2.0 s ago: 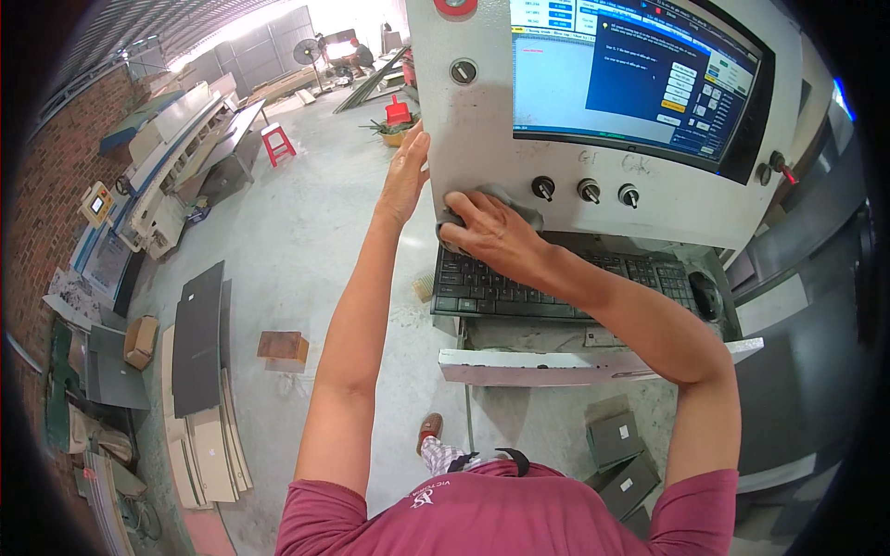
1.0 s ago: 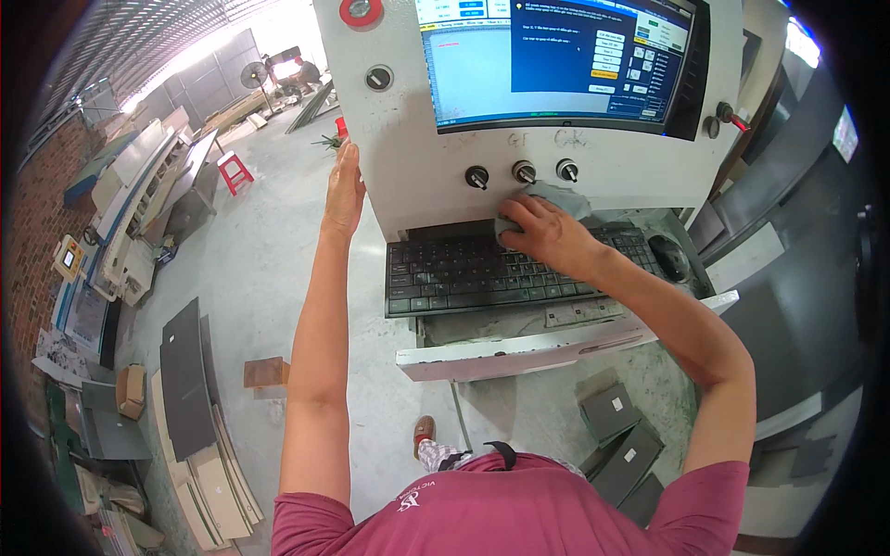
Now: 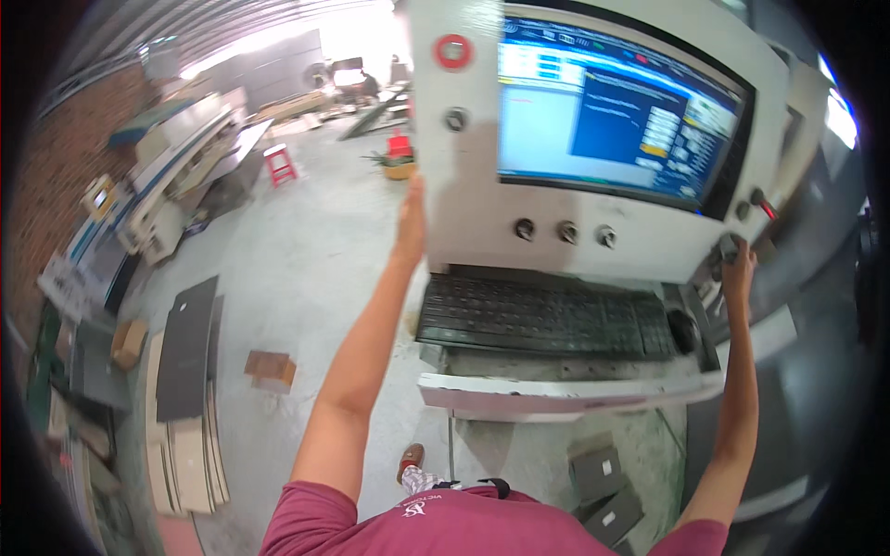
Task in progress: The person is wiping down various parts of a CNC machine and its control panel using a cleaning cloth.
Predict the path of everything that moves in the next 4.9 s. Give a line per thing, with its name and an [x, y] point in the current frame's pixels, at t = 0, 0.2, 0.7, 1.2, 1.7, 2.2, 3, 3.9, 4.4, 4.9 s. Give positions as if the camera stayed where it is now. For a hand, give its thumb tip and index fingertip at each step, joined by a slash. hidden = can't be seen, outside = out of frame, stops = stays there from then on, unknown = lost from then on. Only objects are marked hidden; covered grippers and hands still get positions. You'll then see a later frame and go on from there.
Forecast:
grey-blue cleaning cloth: [725, 252] [658, 242] [694, 250] [672, 253] [657, 255] [793, 180] outside [468, 0] [495, 63] [484, 166]
left hand: [404, 180]/[419, 174] [406, 176]/[419, 168] [411, 175]/[421, 167] [407, 178]/[417, 168] [399, 185]/[415, 177] [385, 186]/[399, 181] [407, 184]/[414, 177] [413, 177]/[421, 164] stops
right hand: [725, 258]/[729, 233] [671, 245]/[670, 215] [701, 260]/[703, 234] [680, 256]/[685, 229] [669, 272]/[666, 237] [788, 174]/[798, 171] outside [490, 29]/[460, 22] [513, 97]/[486, 82] [489, 210]/[483, 201]

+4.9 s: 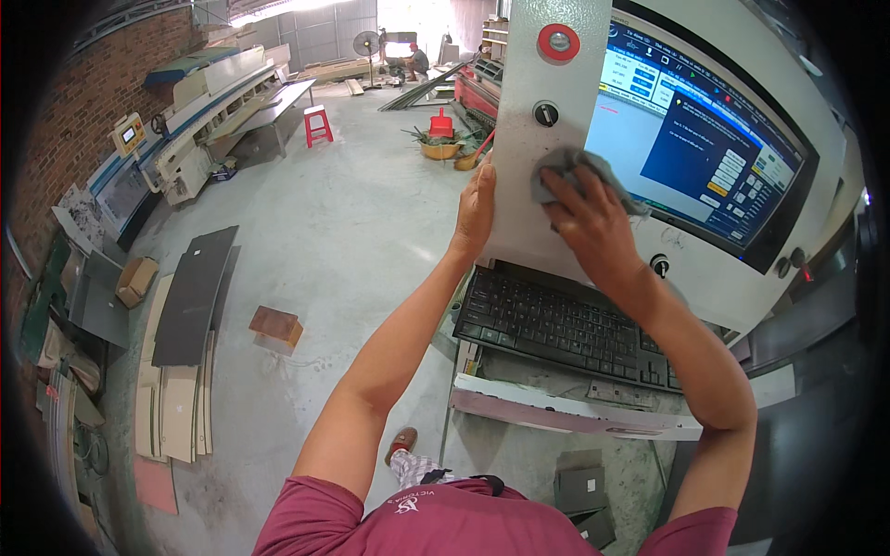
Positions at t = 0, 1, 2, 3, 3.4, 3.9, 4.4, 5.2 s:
grey-blue cleaning cloth: [570, 172] [509, 238] [583, 173] [742, 276] [761, 315] [683, 301] [606, 289] [499, 181]
left hand: [487, 165]/[496, 153] [495, 166]/[498, 152] [480, 164]/[486, 158] [468, 164]/[485, 162] [468, 165]/[486, 163] [470, 163]/[490, 160] [476, 165]/[493, 160] [494, 178]/[497, 158]
right hand: [566, 218]/[561, 207] [503, 283]/[493, 273] [561, 221]/[559, 211] [733, 298]/[732, 283] [751, 317]/[763, 306] [683, 303]/[702, 290] [607, 295]/[624, 276] [506, 206]/[502, 166]

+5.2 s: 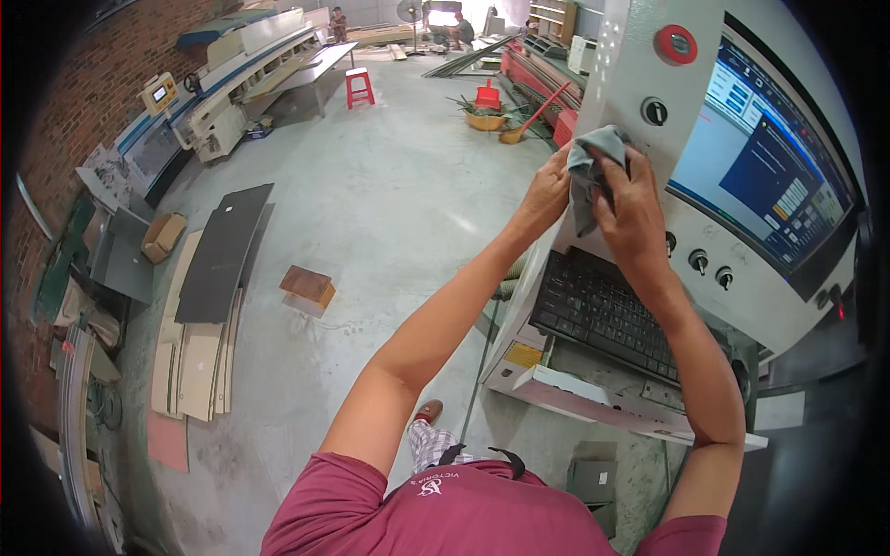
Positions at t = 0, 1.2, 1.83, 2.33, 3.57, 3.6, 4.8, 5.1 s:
grey-blue cleaning cloth: [591, 167] hidden [755, 449] [736, 448] [503, 414] [512, 416] [588, 450] [513, 433]
left hand: [579, 161]/[579, 140] [407, 439]/[407, 433] [442, 420]/[439, 418] [398, 435]/[392, 434] [427, 446]/[422, 446] [427, 445]/[422, 445] [433, 433]/[427, 433] [456, 414]/[454, 418]

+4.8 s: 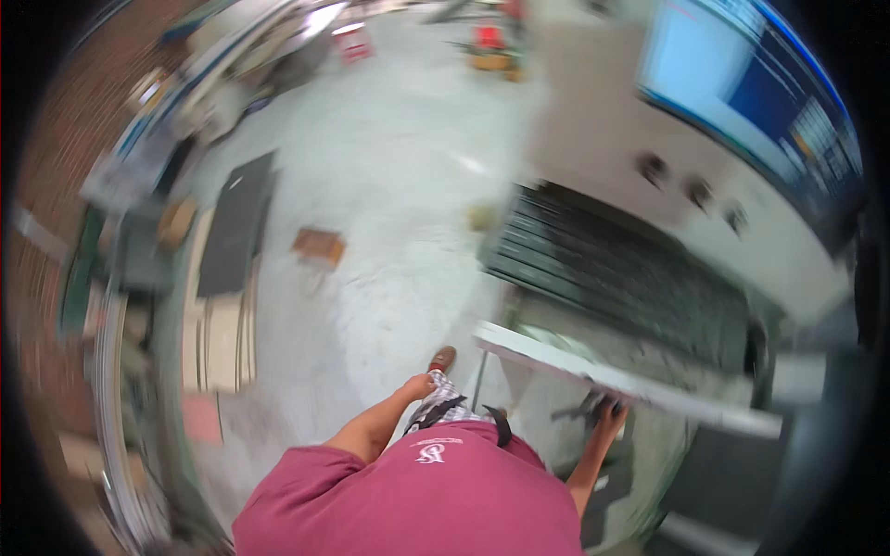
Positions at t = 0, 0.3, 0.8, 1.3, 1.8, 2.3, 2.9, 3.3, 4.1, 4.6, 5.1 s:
grey-blue cleaning cloth: [595, 407] [517, 386] [411, 322] [325, 303] [298, 351] [297, 273] [341, 243] [355, 201] [443, 155] [467, 167] [517, 117]
left hand: [440, 386]/[435, 386] [460, 366]/[460, 369] [407, 298]/[424, 313] [327, 293]/[330, 304] [281, 342]/[292, 352] [288, 269]/[301, 271] [334, 241]/[341, 241] [348, 202]/[353, 202] [389, 120]/[392, 128] [408, 117]/[408, 124] [431, 102]/[429, 106]
right hand: [611, 403]/[620, 396] [523, 382]/[528, 367] [416, 317]/[414, 314] [319, 300]/[321, 301] [286, 283]/[294, 281] [289, 275]/[299, 276] [335, 231]/[335, 241] [351, 198]/[354, 202] [437, 150]/[451, 157] [461, 160]/[477, 171] [510, 113]/[524, 122]

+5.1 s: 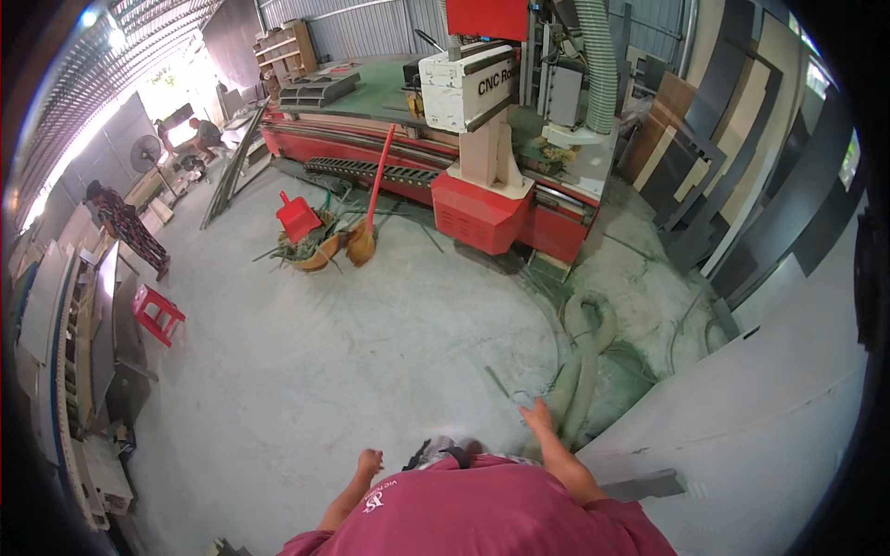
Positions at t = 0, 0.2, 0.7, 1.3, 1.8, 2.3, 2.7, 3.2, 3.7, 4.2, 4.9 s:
grey-blue cleaning cloth: [526, 404] [509, 381] [499, 270] [518, 71] [498, 48] [489, 33] [469, 47] [420, 62] [430, 90] [436, 112] [475, 110]
left hand: [384, 456]/[382, 458] [408, 386]/[411, 390] [432, 162]/[421, 152] [472, 109]/[446, 87] [471, 110]/[446, 91] [470, 129]/[450, 102] [469, 129]/[460, 107] [461, 132]/[460, 110] [414, 112]/[416, 102] [405, 101]/[408, 93] [453, 107]/[451, 88]
right hand: [517, 410]/[535, 400] [506, 384]/[520, 377] [498, 267]/[504, 263] [517, 73]/[530, 65] [502, 51]/[501, 41] [491, 35]/[491, 28] [472, 46]/[470, 42] [431, 60]/[421, 55] [427, 102]/[421, 97] [434, 123]/[427, 117] [467, 122]/[464, 112]

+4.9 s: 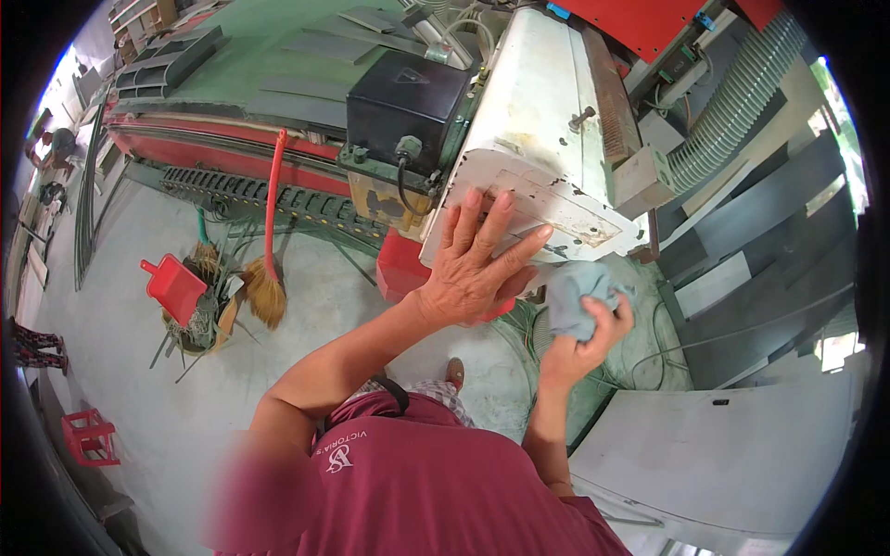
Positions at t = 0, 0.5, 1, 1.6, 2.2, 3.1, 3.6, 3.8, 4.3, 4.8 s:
grey-blue cleaning cloth: [584, 295] [574, 302] [590, 282] [560, 287] [578, 112] [532, 284] [626, 180] [680, 114] hidden hidden
left hand: [528, 270]/[546, 232] [533, 298]/[547, 256] [592, 260]/[622, 233] [605, 277]/[589, 226] [613, 273]/[609, 249] [593, 264]/[575, 234] [588, 249]/[539, 220] [581, 246]/[568, 233] [570, 247]/[565, 229] [561, 273]/[547, 234]
right hand: [552, 310]/[560, 298] [567, 305]/[587, 295] [568, 267]/[587, 245] [538, 284]/[564, 249] [564, 118]/[587, 99] [533, 305]/[544, 270] [622, 199]/[633, 167] [677, 132]/[692, 108] unknown

